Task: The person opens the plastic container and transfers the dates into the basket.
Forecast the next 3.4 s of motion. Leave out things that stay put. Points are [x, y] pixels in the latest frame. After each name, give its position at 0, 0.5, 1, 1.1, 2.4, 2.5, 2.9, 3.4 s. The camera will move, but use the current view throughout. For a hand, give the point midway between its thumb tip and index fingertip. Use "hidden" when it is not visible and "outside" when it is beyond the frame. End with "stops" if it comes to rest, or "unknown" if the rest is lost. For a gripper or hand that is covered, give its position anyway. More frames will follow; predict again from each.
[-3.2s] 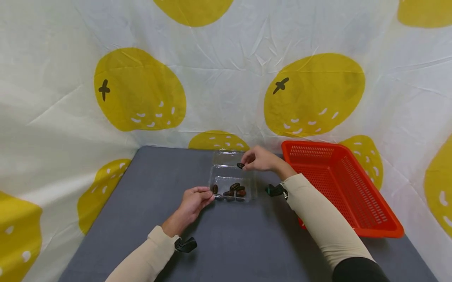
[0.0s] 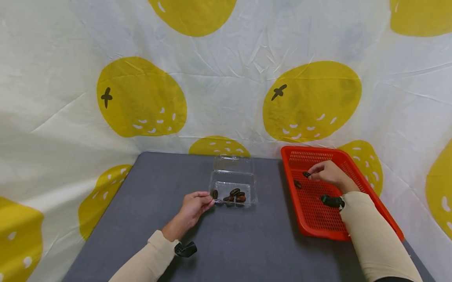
dark brown date: [307, 175] [308, 176] [306, 180] [306, 181] [306, 185] [306, 185] [306, 185] hidden
right hand: [314, 176] [316, 179] [313, 183] [313, 185] [296, 164] [292, 163] [276, 166] [259, 173]

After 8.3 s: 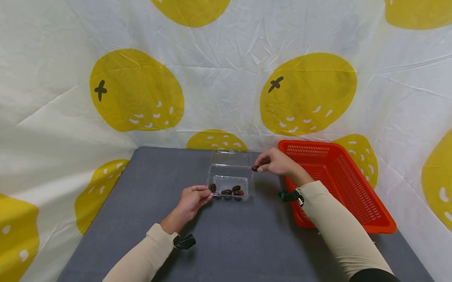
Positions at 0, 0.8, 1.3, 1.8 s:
dark brown date: [255, 168] [274, 165] [284, 165] [294, 163]
right hand: [262, 169] [281, 166] [290, 165] [300, 165]

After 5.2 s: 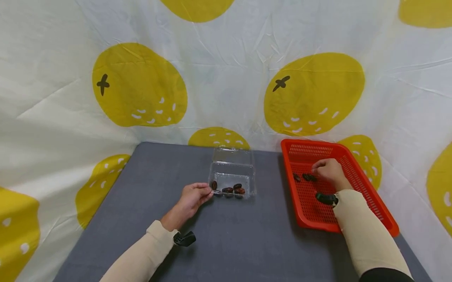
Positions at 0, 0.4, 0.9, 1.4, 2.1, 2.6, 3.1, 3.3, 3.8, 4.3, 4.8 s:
dark brown date: [227, 190] [227, 190] [227, 190] [227, 190] [227, 190] [227, 190] [226, 189] [226, 188] [227, 187] [226, 181] [233, 173]
right hand: [318, 171] [300, 161] [281, 155] [267, 157] [254, 166] [237, 175] [232, 188] [232, 189] [232, 189] [232, 183] [239, 174]

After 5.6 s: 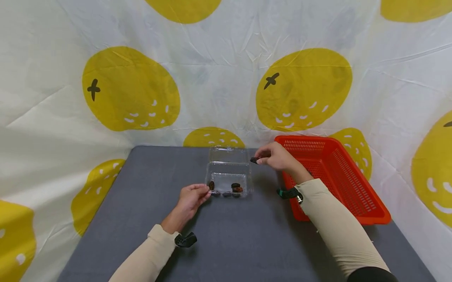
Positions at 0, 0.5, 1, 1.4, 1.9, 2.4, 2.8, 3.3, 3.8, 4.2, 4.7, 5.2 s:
dark brown date: [254, 160] [273, 156] [293, 155] [303, 157] [310, 159] [314, 161] [314, 164] [313, 166] [313, 167] [314, 170] [312, 174] [312, 174]
right hand: [260, 161] [280, 156] [300, 156] [310, 158] [317, 160] [322, 162] [323, 165] [321, 168] [322, 169] [323, 171] [317, 163] [297, 155]

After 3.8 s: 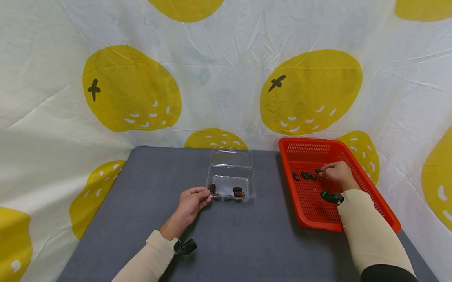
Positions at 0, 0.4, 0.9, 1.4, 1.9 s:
right hand: [328, 173] [329, 175] [322, 167] [302, 158] [282, 157]

